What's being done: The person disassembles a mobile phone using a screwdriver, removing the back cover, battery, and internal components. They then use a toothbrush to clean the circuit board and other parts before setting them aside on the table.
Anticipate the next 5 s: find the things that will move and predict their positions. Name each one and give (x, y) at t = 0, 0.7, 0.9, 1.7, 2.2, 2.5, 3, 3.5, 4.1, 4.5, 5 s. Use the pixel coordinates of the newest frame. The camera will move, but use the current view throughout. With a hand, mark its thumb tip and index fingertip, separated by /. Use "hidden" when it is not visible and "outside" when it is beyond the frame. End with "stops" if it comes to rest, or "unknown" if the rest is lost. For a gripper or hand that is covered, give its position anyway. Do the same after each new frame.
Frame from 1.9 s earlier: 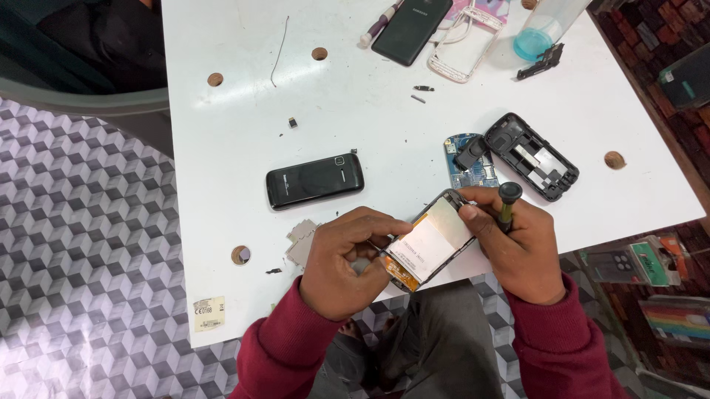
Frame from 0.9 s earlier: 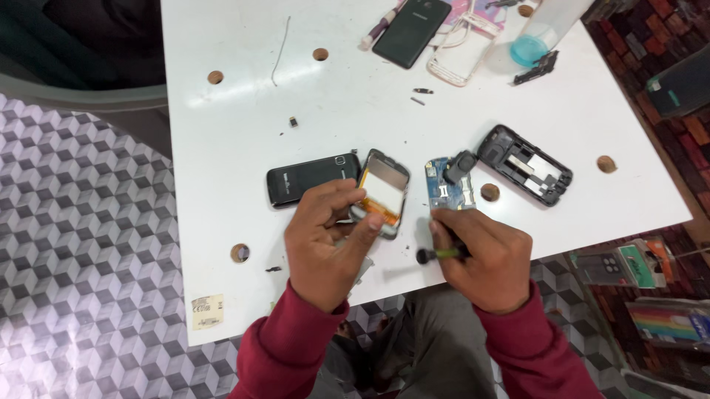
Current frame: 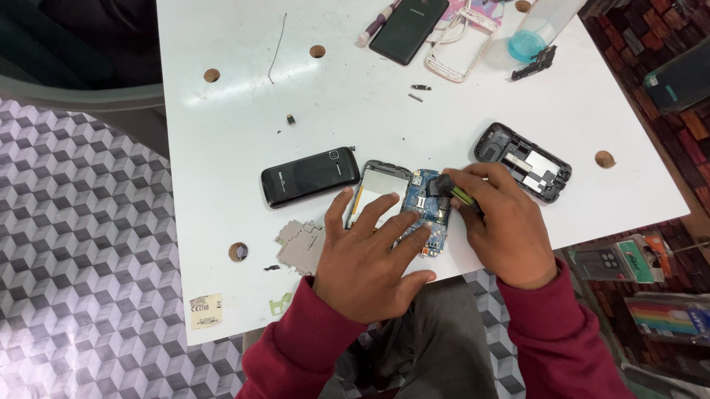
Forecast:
green and black screwdriver: (460, 195) (506, 186) (508, 184) (509, 198) (507, 198) (510, 207) (504, 231) (487, 220) (486, 220) (496, 222) (516, 204)
blue circuit board: (425, 211) (425, 215) (421, 212) (411, 207) (422, 215) (423, 230) (425, 235) (424, 237) (425, 244) (427, 235) (438, 224)
small dark plastic speaker module: (439, 186) (460, 183) (458, 184) (453, 180) stops
left hand: (428, 276)/(424, 233) (416, 244)/(408, 231) (396, 231)/(393, 217) (361, 221)/(365, 185) (393, 241)/(392, 190) (401, 242)/(400, 206) (406, 242)/(403, 221) (409, 245)/(408, 225) (410, 246)/(410, 228) (405, 243)/(401, 225) (390, 238)/(394, 216)
right hand: (461, 203)/(452, 173) (478, 186)/(473, 172) (476, 186)/(470, 174) (482, 197)/(465, 190) (477, 196)/(468, 194) (471, 203)/(467, 194) (466, 217)/(463, 205) (476, 223)/(469, 217) (460, 220)/(481, 238) (464, 222)/(471, 221) (487, 205)/(484, 210)

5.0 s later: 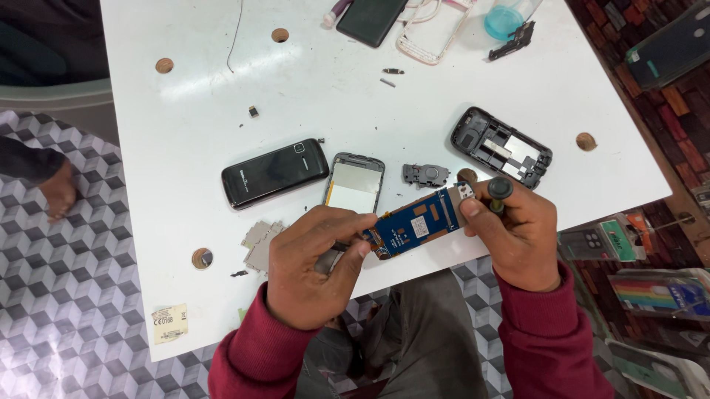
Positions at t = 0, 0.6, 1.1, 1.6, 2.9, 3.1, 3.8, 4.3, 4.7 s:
green and black screwdriver: (498, 199) (497, 204) (486, 223) (493, 215) (444, 287) (408, 293) (426, 300) (421, 282) (416, 275)
blue circuit board: (417, 224) (414, 218) (407, 223) (407, 219) (365, 228) (367, 234) (392, 220) (383, 190) (388, 196)
left hand: (365, 244)/(369, 220) (361, 237)/(364, 209) (355, 230)/(356, 204) (341, 233)/(358, 202) (364, 236)/(355, 214) (368, 241)/(357, 215) (354, 271)/(369, 203) (376, 252)/(382, 219) (374, 254)/(387, 222)
right hand: (468, 202)/(465, 207) (463, 209)/(462, 203) (455, 224)/(456, 219) (457, 217)/(460, 211) (407, 243)/(418, 230) (375, 255)/(391, 237) (409, 260)/(405, 252) (395, 250)/(391, 233) (393, 248)/(399, 234)

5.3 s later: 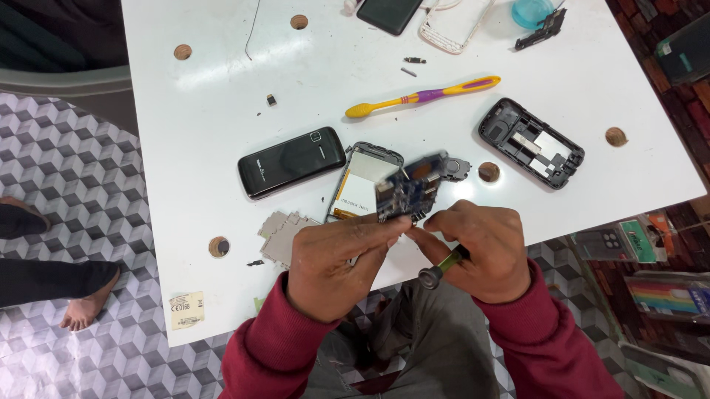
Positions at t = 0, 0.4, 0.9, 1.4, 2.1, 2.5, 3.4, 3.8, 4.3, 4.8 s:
green and black screwdriver: (448, 263) (444, 264) (436, 271) (437, 259) (441, 266) (436, 272) (436, 268) (461, 256) (467, 251) (473, 246)
blue circuit board: (410, 190) (411, 196) (410, 190) (396, 182) (384, 178) (383, 176) (396, 183) (413, 185) (416, 187) (418, 186)
left hand: (389, 238)/(404, 216) (388, 240)/(404, 222) (388, 240)/(404, 219) (389, 235)/(396, 212) (392, 238)/(384, 179) (394, 240)/(381, 173) (399, 241)/(355, 156) (390, 236)/(365, 157) (381, 233)/(381, 172) (380, 224)/(384, 199)
right hand: (410, 230)/(438, 226) (414, 223)/(431, 223) (422, 225)/(423, 218) (410, 222)/(430, 222) (411, 225)/(425, 214) (409, 233)/(418, 216) (401, 241)/(420, 209) (432, 219)/(450, 177) (431, 217)/(459, 171) (437, 216)/(467, 175)

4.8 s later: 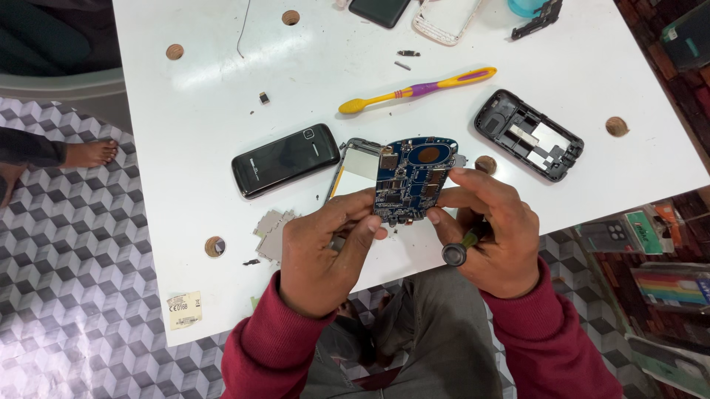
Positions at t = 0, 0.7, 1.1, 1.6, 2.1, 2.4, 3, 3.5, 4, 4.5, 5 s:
green and black screwdriver: (468, 241) (471, 243) (492, 225) (537, 184) (452, 215) (416, 234) (481, 225) (519, 141) (470, 138) (470, 144) (470, 154)
phone front housing with display: (355, 177) (355, 177) (355, 177) (355, 177) (381, 191) stops
blue circuit board: (412, 181) (413, 181) (424, 155) (448, 144) (418, 118) stops
gray metal shield plate: (274, 236) (274, 236) (274, 236) (301, 240) (326, 244) (322, 257) stops
black keypad phone: (285, 161) (285, 161) (285, 161) (285, 161) (313, 161) (313, 160) (328, 164) (365, 167) (356, 180) stops
left hand: (375, 221)/(378, 195) (380, 224)/(382, 202) (360, 216)/(351, 186) (326, 203)/(324, 171) (304, 219)/(305, 169) (317, 203)/(297, 152) (295, 155)/(328, 154) (340, 176)/(353, 156) (352, 190)/(356, 167) (355, 188)/(355, 165) (355, 184)/(355, 167)
right hand: (432, 211)/(460, 168) (432, 213)/(459, 168) (463, 186)/(480, 151) (498, 161)/(502, 150) (447, 195)/(428, 174) (403, 216)/(390, 197) (451, 193)/(439, 182) (505, 158)/(467, 143) (464, 147)/(428, 158) (467, 145)/(433, 155) (449, 162)/(433, 162)

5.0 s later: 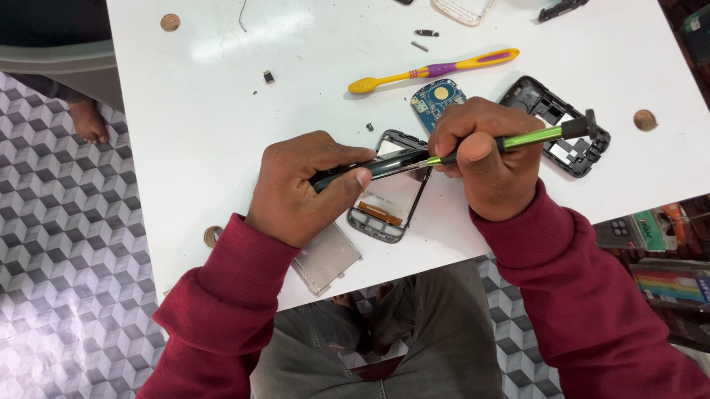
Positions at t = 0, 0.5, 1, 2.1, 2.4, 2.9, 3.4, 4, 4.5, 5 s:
green and black screwdriver: (496, 145) (493, 156) (492, 159) (415, 188) (443, 192) (431, 231) (435, 230) (441, 206) (457, 186) (442, 221)
black keypad phone: (369, 171) (372, 172) (373, 175) (349, 156) (310, 161) (360, 204) (359, 203) (363, 193) (374, 191) (368, 185)
left hand: (367, 174)/(367, 155) (357, 173)/(371, 156) (366, 176)/(371, 156) (363, 218)/(317, 98) (349, 238)/(297, 98) (411, 246)/(374, 144) (401, 270)/(383, 154) (394, 223)/(376, 129) (405, 230)/(374, 120) (375, 209)/(363, 107)
right hand: (474, 154)/(453, 153) (465, 168)/(448, 163) (454, 183)/(445, 167) (378, 209)/(361, 130) (394, 207)/(386, 142) (381, 228)/(377, 183) (390, 215)/(389, 197) (395, 197)/(397, 199) (404, 189)/(410, 191) (383, 216)/(392, 166)

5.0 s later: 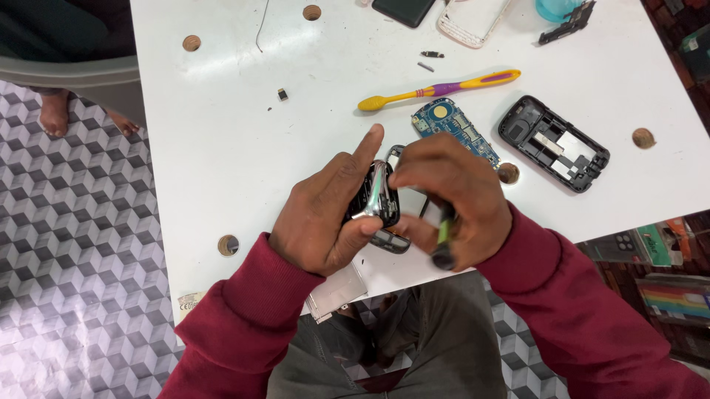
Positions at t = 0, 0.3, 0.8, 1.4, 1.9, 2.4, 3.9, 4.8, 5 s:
green and black screwdriver: (445, 232) (419, 237) (422, 235) (418, 239) (384, 300) (386, 250) (450, 274) (408, 256) (415, 261)
gray metal shield plate: (336, 289) (336, 289) (336, 289) (336, 289) (326, 276) (342, 207) (336, 192) hidden hidden
black keypad phone: (374, 196) (375, 202) (377, 204) (375, 199) (301, 155) (322, 169) (281, 165) (360, 196) (354, 193)
black phone back cover: hidden hidden hidden hidden hidden hidden (383, 204) (342, 144) (342, 144)
red phone battery: hidden hidden hidden hidden hidden hidden (288, 165) (360, 222) (366, 216)
left hand: (381, 219)/(369, 123) (365, 219)/(381, 139) (371, 216)/(394, 157) (368, 209)/(385, 161) (261, 155)/(306, 110) (290, 171)/(330, 125) (216, 134)/(289, 108) (336, 193)/(369, 151) (327, 186)/(369, 157)
right hand: (388, 226)/(397, 179) (379, 217)/(404, 184) (388, 208)/(417, 189) (378, 218)/(411, 187) (355, 315)/(345, 260) (357, 225)/(368, 177) (429, 223)/(409, 209) (373, 230)/(387, 192) (373, 241)/(397, 206)

